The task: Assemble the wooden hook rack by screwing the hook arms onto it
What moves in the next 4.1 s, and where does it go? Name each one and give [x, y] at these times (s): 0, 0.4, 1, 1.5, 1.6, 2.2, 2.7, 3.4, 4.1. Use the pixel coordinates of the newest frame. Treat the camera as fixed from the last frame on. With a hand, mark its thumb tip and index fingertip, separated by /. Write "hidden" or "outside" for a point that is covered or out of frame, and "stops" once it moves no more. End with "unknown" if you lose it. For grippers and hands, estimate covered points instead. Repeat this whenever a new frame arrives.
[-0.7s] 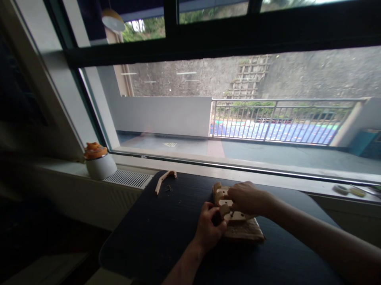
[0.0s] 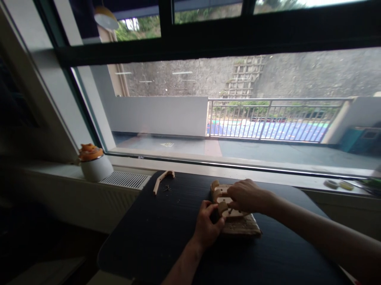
wooden hook rack base with attached arms: [234, 212] [235, 212] [235, 213] [235, 214] [235, 215] [235, 214] [235, 215] [237, 210] [240, 208]
black-handled screwdriver: hidden hidden hidden hidden hidden hidden hidden [255, 226] [264, 200]
left hand: [223, 218]/[222, 207] [222, 217]/[224, 208] [221, 216]/[222, 208] [221, 217]/[222, 208] [221, 217]/[222, 208] [222, 217]/[221, 208] [222, 216]/[221, 208] [225, 223]/[221, 206] [235, 237]/[225, 206]
right hand: [234, 203]/[234, 201] [235, 202]/[231, 202] [234, 203]/[233, 204] [233, 204]/[229, 206] [230, 202]/[228, 204] [234, 202]/[232, 202] [237, 203]/[233, 204] [250, 228]/[246, 221] [259, 200]/[257, 197]

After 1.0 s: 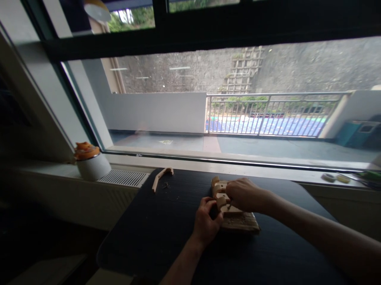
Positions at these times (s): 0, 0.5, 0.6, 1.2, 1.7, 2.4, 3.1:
black-handled screwdriver: hidden hidden hidden hidden hidden [253, 221] [262, 195]
left hand: [220, 212]/[221, 204] [220, 213]/[221, 204] [220, 213]/[221, 204] [221, 213]/[220, 204] [221, 212]/[220, 204] [224, 219]/[220, 202] [234, 232]/[224, 202]
right hand: [233, 199]/[232, 200] [232, 200]/[228, 202] [229, 199]/[227, 200] [233, 198]/[231, 198] [236, 199]/[232, 200] [249, 223]/[245, 216] [258, 195]/[255, 193]

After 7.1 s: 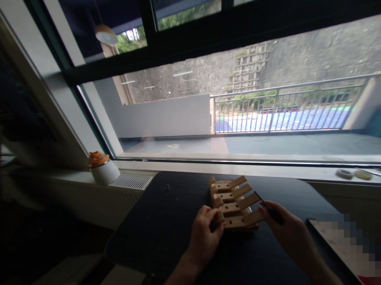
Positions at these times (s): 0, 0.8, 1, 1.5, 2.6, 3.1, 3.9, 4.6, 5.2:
curved wooden hook arm: [239, 221] [242, 222] [239, 220] [229, 233] [235, 225] [238, 231] [229, 230] stops
black-handled screwdriver: [269, 209] [279, 212] [271, 210] [252, 224] [271, 215] [275, 223] [262, 225] [262, 222] [262, 220]
left hand: [221, 223]/[224, 213] [216, 226]/[215, 213] [221, 234]/[218, 210] [210, 242]/[217, 231] [210, 225]/[214, 214] [204, 225]/[208, 215] [206, 227]/[210, 216] [208, 229]/[212, 220] [209, 227]/[213, 220]
right hand: [259, 210]/[259, 204] [267, 215]/[264, 216] [261, 211]/[258, 210] [242, 226]/[240, 223] [258, 215]/[257, 216] [262, 223]/[260, 222] [249, 223]/[248, 226] [250, 220]/[248, 222] [253, 218]/[251, 218]

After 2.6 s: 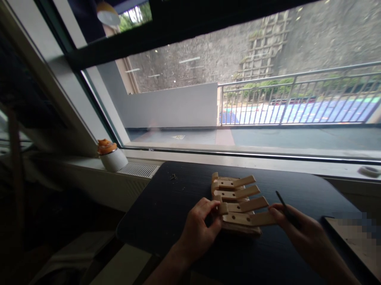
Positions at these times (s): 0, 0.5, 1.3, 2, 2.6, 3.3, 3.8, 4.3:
black-handled screwdriver: [287, 211] [290, 219] [275, 221] [276, 217] [277, 215] [279, 217] [278, 217] [282, 219]
left hand: [220, 217]/[223, 206] [213, 216]/[217, 207] [215, 218]/[219, 208] [217, 220]/[222, 212] stops
right hand: [272, 211]/[269, 211] [276, 218]/[272, 217] [261, 218]/[259, 219] [263, 215]/[259, 216] [266, 213]/[263, 213] [267, 217]/[266, 219] [264, 217]/[264, 219] [264, 220]/[264, 221]

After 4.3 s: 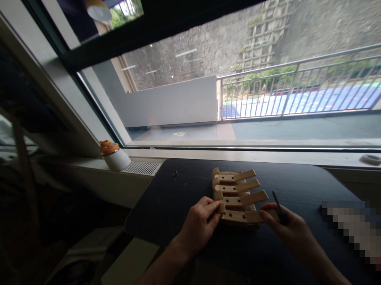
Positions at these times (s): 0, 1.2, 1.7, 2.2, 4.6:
black-handled screwdriver: [280, 210] hidden hidden [285, 223] hidden
left hand: [219, 215]/[224, 206] [217, 229]/[222, 219] [213, 225]/[221, 213] [217, 220]/[221, 207] [216, 216]/[220, 205]

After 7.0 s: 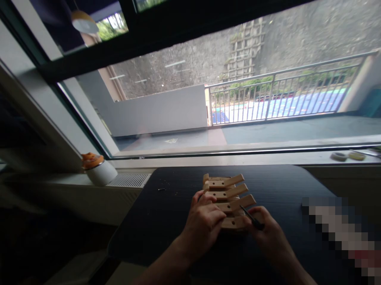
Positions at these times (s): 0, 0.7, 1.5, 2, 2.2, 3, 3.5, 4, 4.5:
black-handled screwdriver: [253, 219] [253, 220] [252, 219] [253, 220] [253, 220] [252, 219] [266, 227] [241, 215] [239, 214]
left hand: [223, 218]/[230, 221] [223, 221]/[227, 222] [224, 224]/[227, 224] [223, 223]/[224, 225] [223, 223]/[226, 223] [220, 221]/[229, 211] stops
right hand: [245, 216]/[248, 215] [243, 216]/[248, 214] [244, 217]/[249, 215] [244, 217]/[248, 215] [244, 216]/[249, 215] [243, 215]/[247, 214] [265, 233]/[259, 224] [238, 217]/[233, 219] [236, 216]/[230, 219]

